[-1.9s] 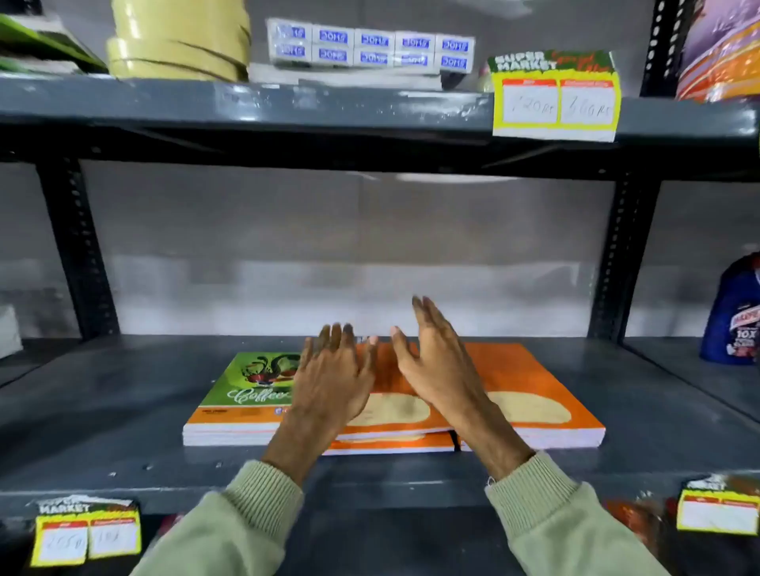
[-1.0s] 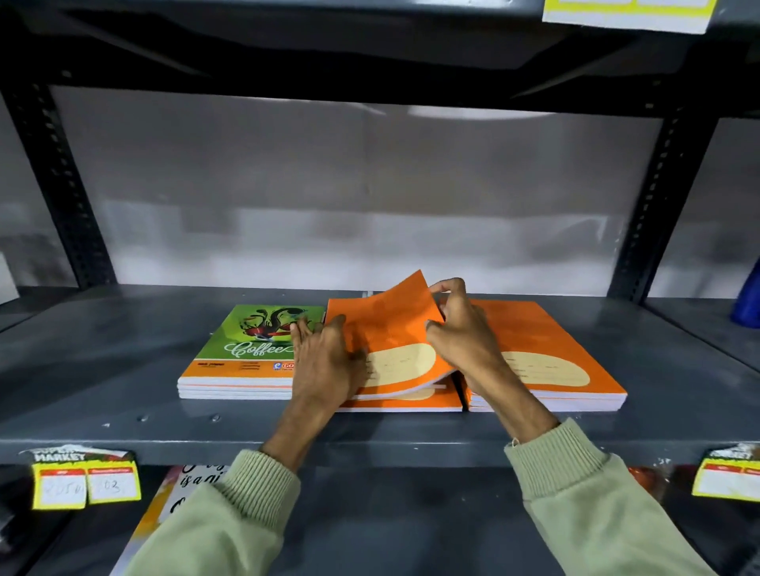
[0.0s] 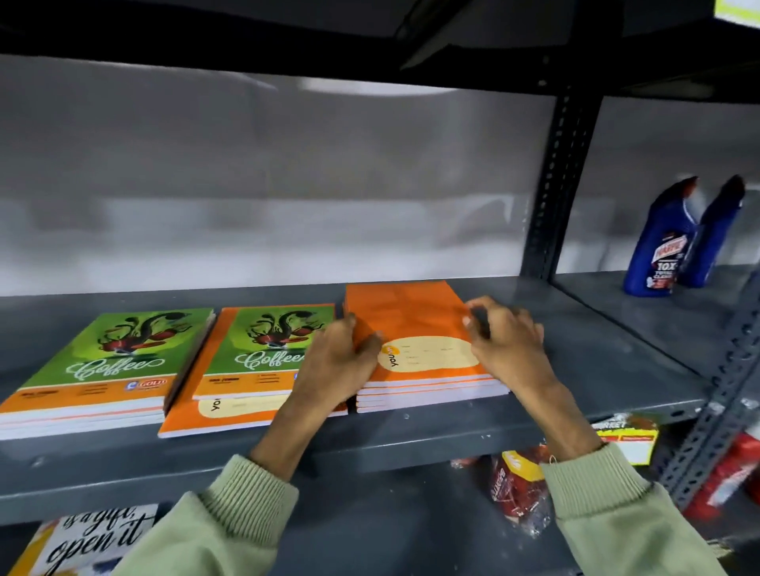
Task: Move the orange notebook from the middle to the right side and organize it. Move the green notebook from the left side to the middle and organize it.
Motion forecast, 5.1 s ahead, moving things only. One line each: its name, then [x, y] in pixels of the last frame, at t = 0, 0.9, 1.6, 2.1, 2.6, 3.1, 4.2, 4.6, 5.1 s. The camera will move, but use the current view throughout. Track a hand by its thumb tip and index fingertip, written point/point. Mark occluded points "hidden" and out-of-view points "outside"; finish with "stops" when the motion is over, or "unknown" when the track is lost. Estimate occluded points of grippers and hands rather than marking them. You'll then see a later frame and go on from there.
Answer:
green Coffee notebook: [271, 347] [272, 334] [160, 296] [131, 344] [116, 351] stops
orange notebook: [237, 409] [237, 409] [237, 409] [237, 409] [237, 409] [206, 361] [385, 286] [431, 315] [414, 322]
left hand: [381, 327]/[374, 337] [222, 341]/[223, 292] [82, 308]/[83, 272] [49, 370]/[66, 331] [160, 336]/[164, 323] [216, 362]/[218, 360] [332, 298]/[341, 283] [379, 334]/[380, 318] [344, 322]/[328, 314]
right hand: [468, 316]/[467, 309] [277, 330]/[300, 309] [110, 289]/[165, 271] [89, 341]/[144, 333] [232, 324]/[283, 304] [284, 337]/[307, 299] [445, 281]/[478, 256] [474, 299]/[486, 276] [455, 274]/[457, 252]

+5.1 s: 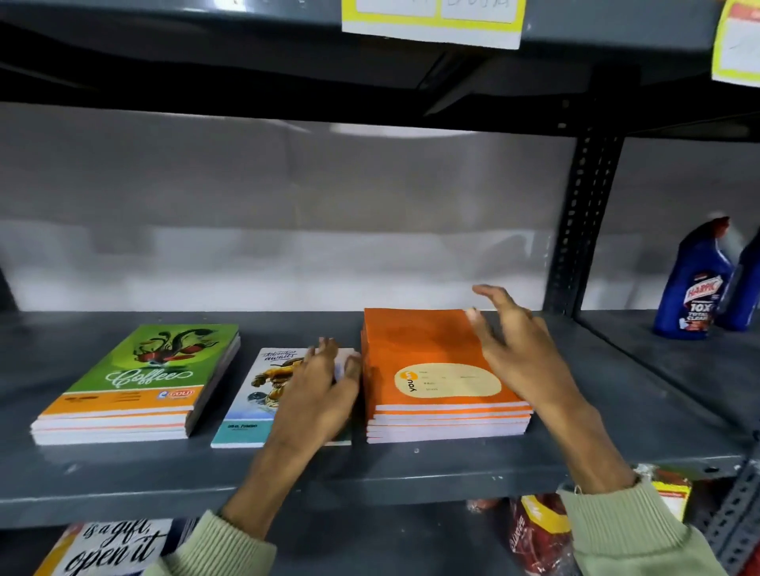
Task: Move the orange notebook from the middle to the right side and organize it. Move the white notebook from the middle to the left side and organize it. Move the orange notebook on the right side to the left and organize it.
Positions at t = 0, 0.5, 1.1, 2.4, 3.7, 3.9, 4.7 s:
white notebook with snowboarder picture: [275, 394] [305, 380] [233, 335] [159, 365] [146, 364] stops
left hand: [358, 352]/[344, 343] [273, 389]/[266, 364] [148, 334]/[145, 296] [56, 379]/[73, 368] [374, 367]/[360, 331] [398, 391]/[388, 364] [400, 421]/[381, 381]
right hand: [469, 309]/[472, 288] [276, 398]/[301, 388] [240, 350]/[252, 324] [179, 377]/[193, 354] [445, 336]/[444, 316] [500, 360]/[494, 343] [505, 416]/[494, 379]

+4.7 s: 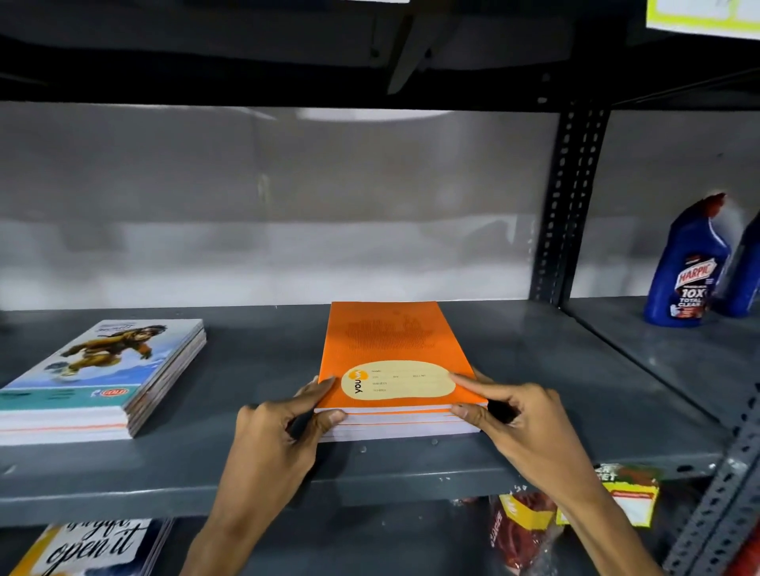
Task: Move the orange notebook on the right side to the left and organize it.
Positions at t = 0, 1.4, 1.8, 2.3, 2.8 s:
orange notebook: [392, 350] [361, 354] [299, 354] stops
stack of orange notebooks: [399, 422] [364, 423] [297, 423] [304, 425] [304, 425]
left hand: [343, 420]/[330, 377] [287, 347]/[293, 345] [218, 333]/[230, 334] outside/[13, 340] [60, 352]/[77, 357]
right hand: [454, 414]/[449, 375] [427, 343]/[406, 370] [353, 326]/[336, 347] [148, 333]/[169, 315] [156, 347]/[155, 353]

